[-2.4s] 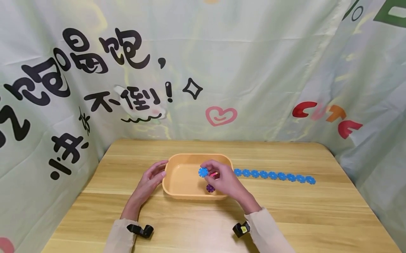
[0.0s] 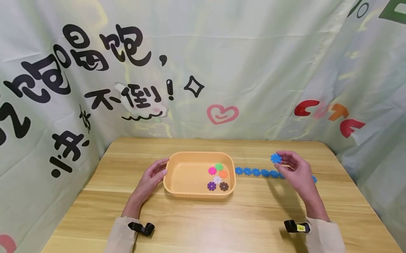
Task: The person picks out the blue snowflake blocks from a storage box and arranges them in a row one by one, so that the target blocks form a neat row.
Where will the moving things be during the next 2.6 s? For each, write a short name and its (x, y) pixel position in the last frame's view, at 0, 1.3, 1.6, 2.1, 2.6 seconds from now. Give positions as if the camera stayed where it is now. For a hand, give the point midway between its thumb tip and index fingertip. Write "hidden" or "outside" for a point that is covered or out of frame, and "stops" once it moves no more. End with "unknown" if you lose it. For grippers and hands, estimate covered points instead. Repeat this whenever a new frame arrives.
blue snowflake block: (276, 159) (319, 170) (325, 175) (323, 179) (322, 179)
right hand: (280, 159) (322, 171) (328, 177) stops

